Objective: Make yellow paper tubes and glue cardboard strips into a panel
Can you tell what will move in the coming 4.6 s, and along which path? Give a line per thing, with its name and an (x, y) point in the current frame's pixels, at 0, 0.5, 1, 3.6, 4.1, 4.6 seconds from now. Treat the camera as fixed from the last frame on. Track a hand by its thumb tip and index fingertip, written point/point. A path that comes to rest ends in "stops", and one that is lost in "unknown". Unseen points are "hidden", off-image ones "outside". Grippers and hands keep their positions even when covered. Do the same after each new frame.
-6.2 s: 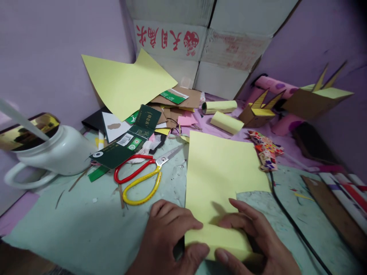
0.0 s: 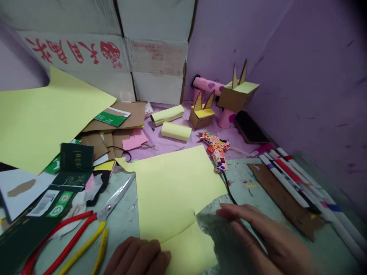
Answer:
yellow paper sheet partly rolled around a tube: (171, 210) (173, 207) (172, 208) (187, 197) (186, 195) (173, 204)
right hand: (235, 229)/(222, 211) (196, 257)/(185, 240) (180, 272)/(170, 251) unknown

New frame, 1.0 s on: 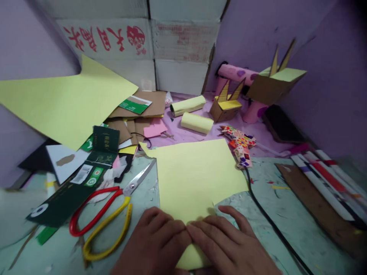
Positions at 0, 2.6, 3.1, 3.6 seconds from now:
yellow paper sheet partly rolled around a tube: (192, 195) (203, 187) (203, 185) (191, 191)
left hand: outside/(190, 243) (182, 156)/(186, 148) (182, 156)/(185, 148) (177, 150)/(181, 144)

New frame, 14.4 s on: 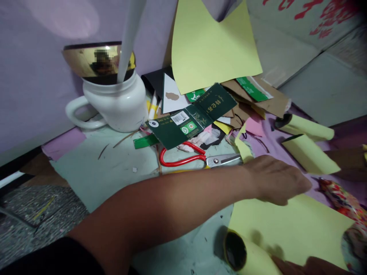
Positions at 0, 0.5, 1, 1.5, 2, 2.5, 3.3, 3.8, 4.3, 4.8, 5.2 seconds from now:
yellow paper sheet partly rolled around a tube: (275, 229) (277, 230) (276, 226) (343, 271) (330, 259) (316, 251) (258, 213) outside outside hidden outside
left hand: (282, 190)/(290, 191) (280, 190)/(289, 192) (309, 186)/(308, 183) outside (261, 269)/(290, 261) outside/(276, 250) (249, 186)/(242, 155) (345, 258)/(295, 201) (321, 243)/(283, 209) (263, 241)/(240, 209) outside

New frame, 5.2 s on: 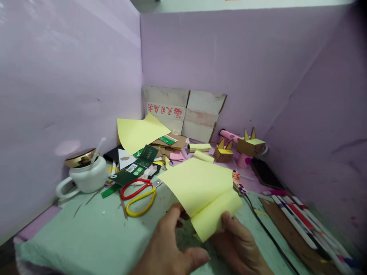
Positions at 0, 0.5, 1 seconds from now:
yellow paper sheet partly rolled around a tube: (204, 195) (199, 204) (195, 215)
left hand: (198, 246)/(192, 208) (193, 237)/(187, 209) (136, 205)/(146, 189)
right hand: (225, 211)/(202, 194) (214, 228)/(202, 198) (214, 220)/(199, 208)

